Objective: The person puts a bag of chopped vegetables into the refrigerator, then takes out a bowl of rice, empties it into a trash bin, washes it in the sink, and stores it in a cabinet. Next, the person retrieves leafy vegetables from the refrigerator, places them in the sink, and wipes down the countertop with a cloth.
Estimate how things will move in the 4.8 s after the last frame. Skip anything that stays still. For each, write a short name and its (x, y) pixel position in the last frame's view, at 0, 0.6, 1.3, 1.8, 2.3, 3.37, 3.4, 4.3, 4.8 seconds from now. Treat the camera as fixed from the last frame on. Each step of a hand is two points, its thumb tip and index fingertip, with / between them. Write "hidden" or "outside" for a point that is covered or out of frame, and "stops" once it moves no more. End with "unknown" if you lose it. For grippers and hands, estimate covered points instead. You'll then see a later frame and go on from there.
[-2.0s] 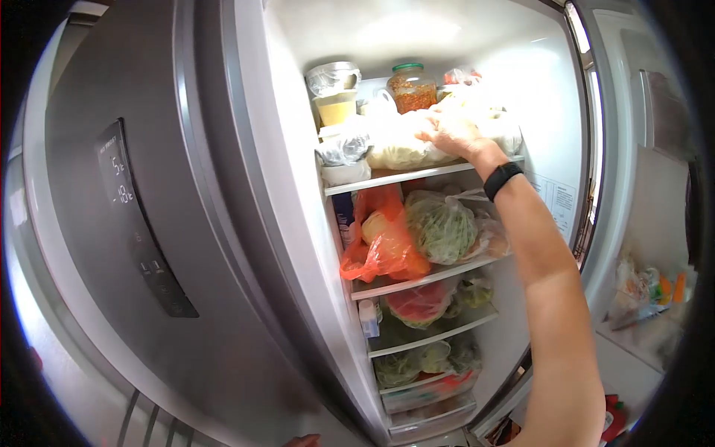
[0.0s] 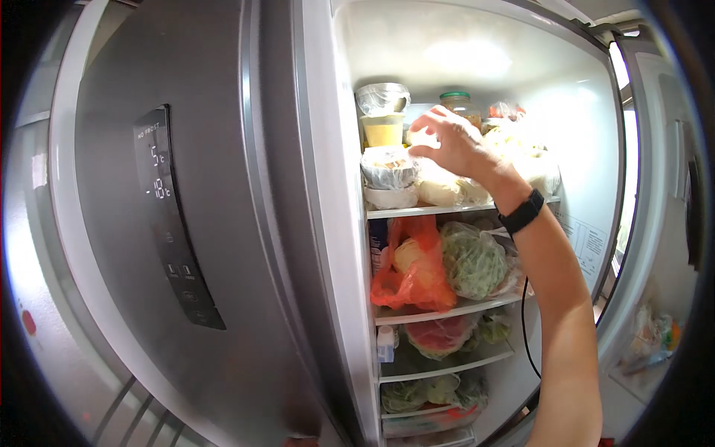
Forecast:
small steel bowl: (382, 99) (376, 98) (427, 114) (438, 361) (432, 440) outside outside hidden hidden
clear plastic bowl cover: (382, 92) (373, 91) (426, 101) (438, 354) (432, 435) outside outside hidden hidden
lump of cooked rice: hidden hidden hidden (437, 366) (430, 442) outside outside hidden hidden
right refrigerator door: (654, 246) (654, 246) (654, 246) (654, 246) (654, 246) (618, 411) (617, 411) (482, 417) (482, 417)
left hand: outside/(309, 441) (332, 434)/(317, 429) (328, 437)/(313, 430) (381, 444)/(388, 414) outside/(415, 421) outside outside unknown
right hand: (417, 138)/(423, 120) (385, 93)/(388, 78) (449, 125)/(452, 106) (467, 386)/(471, 380) outside/(466, 424) unknown

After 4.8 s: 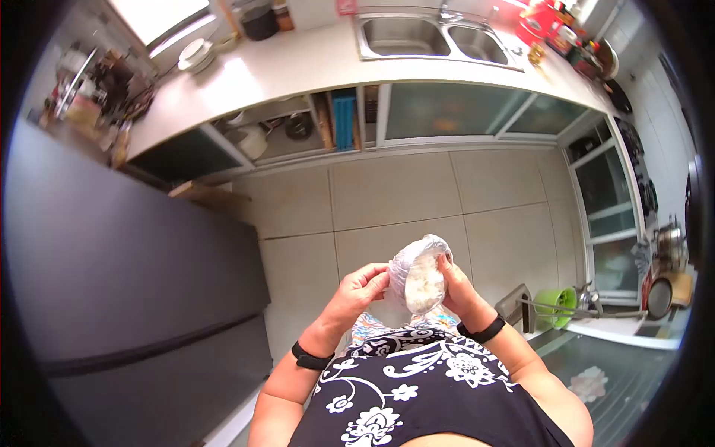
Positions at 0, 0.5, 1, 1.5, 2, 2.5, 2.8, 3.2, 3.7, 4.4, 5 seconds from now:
small steel bowl: (422, 279) (549, 232) (574, 189) (573, 122) (522, 64) (403, 25) (343, 31) (306, 29) (256, 27) (236, 45) (232, 41)
clear plastic bowl cover: (416, 266) (557, 214) (599, 180) (587, 134) (553, 72) outside (383, 14) (387, 32) outside outside outside
lump of cooked rice: (425, 284) (547, 235) (574, 187) (573, 123) (522, 64) (404, 25) (343, 30) (307, 29) (256, 27) (236, 45) (233, 41)
left hand: (384, 271)/(392, 264) (555, 200)/(552, 203) (590, 177)/(592, 172) (567, 105)/(569, 119) (510, 50)/(514, 61) (383, 15)/(392, 27) (323, 24)/(333, 33) (287, 25)/(298, 33) (252, 20)/(264, 25) (222, 44)/(234, 45) (216, 43)/(232, 43)
right hand: (441, 251)/(419, 251) (563, 228)/(557, 222) (582, 198)/(576, 195) (591, 126)/(586, 122) (556, 64)/(555, 62) outside (390, 4)/(388, 8) (382, 20)/(381, 25) outside outside outside

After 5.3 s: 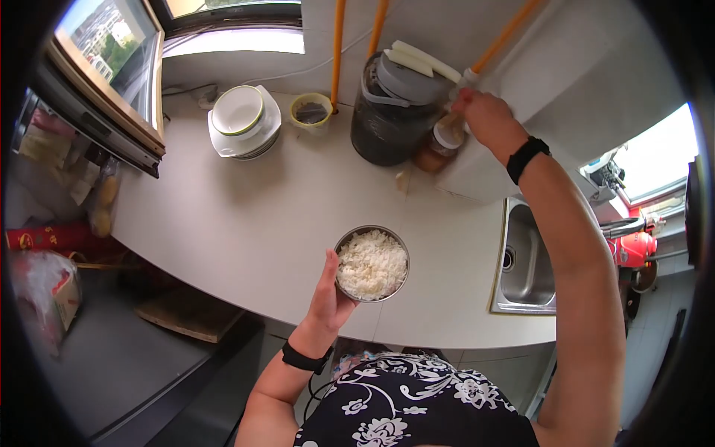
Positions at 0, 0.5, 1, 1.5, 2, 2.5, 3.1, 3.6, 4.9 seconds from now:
small steel bowl: (371, 264) (362, 284) (341, 292) (351, 276) (387, 275) (540, 331) (567, 409) (563, 438) (511, 440)
lump of cooked rice: (371, 264) (356, 284) (338, 294) (349, 277) (378, 274) (498, 323) (551, 396) (553, 432) (487, 440)
small piece of ginger: (402, 181) (402, 181) (402, 190) (451, 111) (456, 126) hidden hidden hidden hidden
left hand: (327, 247)/(362, 241) (327, 266)/(354, 260) (305, 277)/(331, 269) (315, 259)/(342, 252) (354, 255)/(378, 251) (548, 324)/(537, 318) (576, 403)/(568, 406) (572, 434)/(562, 439) (515, 441)/(511, 438)
right hand: (471, 110)/(464, 106) (458, 111)/(449, 103) (401, 195)/(399, 189) (453, 131)/(451, 114) (455, 169)/(452, 155) (522, 363)/(557, 322) (566, 412)/(572, 406) (571, 436)/(565, 436) outside/(493, 446)

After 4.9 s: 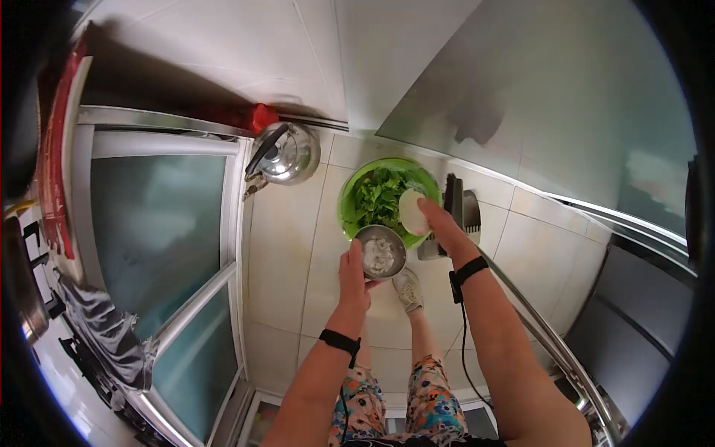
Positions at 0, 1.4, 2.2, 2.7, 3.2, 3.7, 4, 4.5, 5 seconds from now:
small steel bowl: (378, 253) (381, 260) (383, 235) (392, 248) outside outside outside outside outside
lump of cooked rice: (414, 212) (404, 199) (404, 199) (404, 199) (404, 199) hidden hidden hidden hidden
left hand: (356, 240)/(364, 244) (378, 279)/(361, 247) (362, 262)/(341, 208) (366, 284)/(340, 216) outside outside outside outside outside
right hand: (420, 201)/(414, 202) (391, 251)/(386, 241) (444, 264)/(452, 252) (477, 370)/(478, 354) outside outside outside outside outside

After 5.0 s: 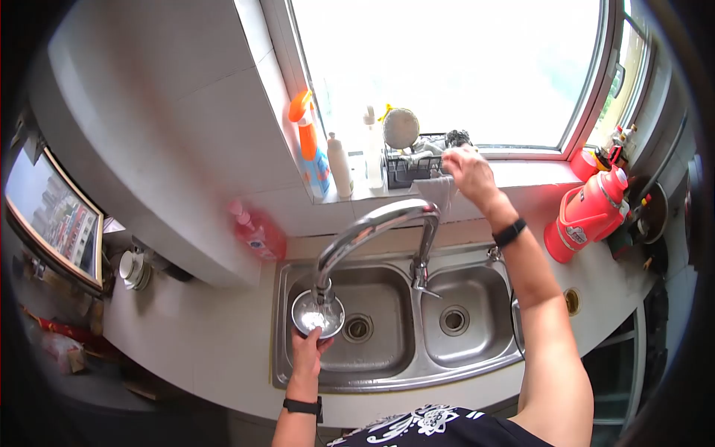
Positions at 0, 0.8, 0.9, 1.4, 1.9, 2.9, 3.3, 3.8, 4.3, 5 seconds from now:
small steel bowl: (317, 314) (329, 316) (330, 321) (328, 324) (322, 319) (328, 325) (344, 348) (339, 337) (325, 334) (334, 327)
grey dishcloth: (438, 192) (371, 303) (341, 315) (333, 319) (345, 323) (353, 321) (343, 332) (353, 321) (371, 306) (367, 322)
left hand: (319, 326)/(308, 313) (327, 332)/(315, 314) (331, 336)/(318, 315) (323, 338)/(308, 312) (313, 334)/(297, 313) (324, 337)/(309, 313) (330, 349)/(336, 333) (328, 342)/(322, 319) (332, 349)/(329, 347) (325, 343)/(323, 339)
right hand: (445, 163)/(445, 158) (381, 304)/(376, 298) (347, 315)/(344, 307) (321, 327)/(316, 321) (333, 327)/(342, 315) (337, 330)/(343, 330) (337, 329)/(332, 321) (342, 323)/(347, 315) (351, 321)/(352, 307) (344, 301)/(340, 305)

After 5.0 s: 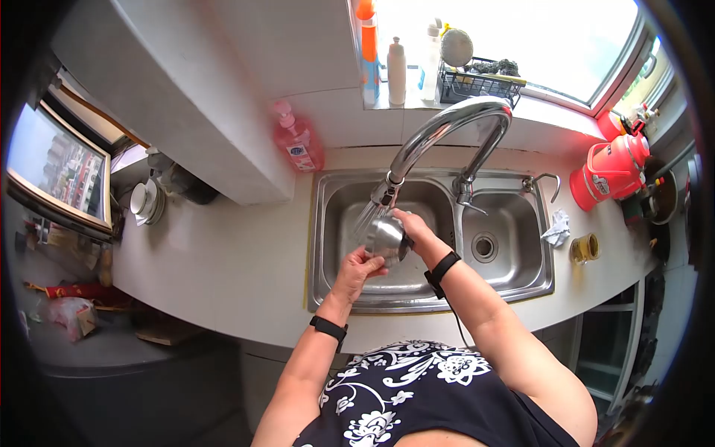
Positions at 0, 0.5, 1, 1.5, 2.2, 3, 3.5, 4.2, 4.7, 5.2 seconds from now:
small steel bowl: (385, 238) (390, 221) (371, 215) (377, 225) (383, 231) (383, 222) (374, 254) (350, 247) (344, 353) (252, 388)
grey dishcloth: (407, 239) (414, 233) (395, 228) (409, 244) (415, 239) (468, 217) (450, 237) (528, 133) hidden hidden
left hand: (382, 253)/(379, 249) (382, 234)/(384, 224) (374, 220)/(374, 218) (386, 244)/(387, 235) (363, 238)/(364, 215) (362, 227)/(361, 204) (357, 253)/(357, 231) (354, 270)/(355, 252) (321, 363)/(315, 347) (242, 403)/(241, 392)
right hand: (393, 212)/(386, 217) (415, 199)/(396, 205) (398, 202)/(385, 208) (395, 217)/(397, 218) (413, 236)/(412, 218) (466, 207)/(465, 206) (451, 241)/(447, 231) (526, 128)/(523, 124) (357, 350)/(355, 335) (259, 386)/(261, 381)

